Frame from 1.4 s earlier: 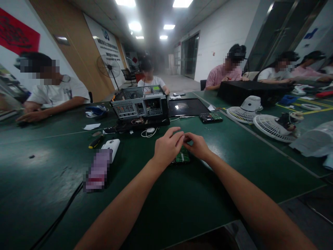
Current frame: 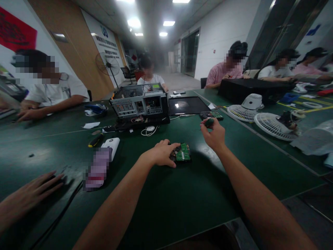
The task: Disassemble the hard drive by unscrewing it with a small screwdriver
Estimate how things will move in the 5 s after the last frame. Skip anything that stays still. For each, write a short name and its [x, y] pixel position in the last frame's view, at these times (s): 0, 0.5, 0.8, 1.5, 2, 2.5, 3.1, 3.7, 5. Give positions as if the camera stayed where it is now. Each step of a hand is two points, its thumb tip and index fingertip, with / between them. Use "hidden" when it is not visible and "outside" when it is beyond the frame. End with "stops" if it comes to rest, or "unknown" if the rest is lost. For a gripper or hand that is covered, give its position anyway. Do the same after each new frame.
small screwdriver with dark green handle: [209, 123] [216, 134] [211, 133] [212, 131] [212, 134] [217, 132] [215, 131] [205, 136] [196, 139]
left hand: [176, 166]/[180, 144] [175, 166]/[182, 145] [176, 165]/[182, 143] [176, 165]/[183, 146] [176, 166]/[181, 147] [176, 166]/[181, 146] [176, 166]/[180, 145] [182, 158]/[181, 142] unknown
right hand: [202, 124]/[204, 121] [214, 134]/[215, 132] [214, 134]/[209, 127] [213, 134]/[209, 127] [213, 135]/[210, 132] [215, 132]/[215, 131] [214, 132]/[215, 131] [200, 140]/[201, 140] [189, 143]/[189, 142]

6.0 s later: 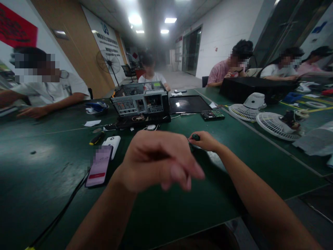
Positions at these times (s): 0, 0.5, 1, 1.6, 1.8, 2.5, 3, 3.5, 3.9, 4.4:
small screwdriver with dark green handle: [196, 138] [195, 140] [196, 139] [205, 129] [203, 128] [198, 132] [196, 132] [196, 134] stops
right hand: [190, 141]/[190, 142] [188, 144]/[188, 145] [189, 142]/[190, 142] [210, 117]/[205, 123] [208, 118]/[204, 123] [201, 123]/[198, 128] [200, 124]/[196, 127] [199, 124]/[195, 128] stops

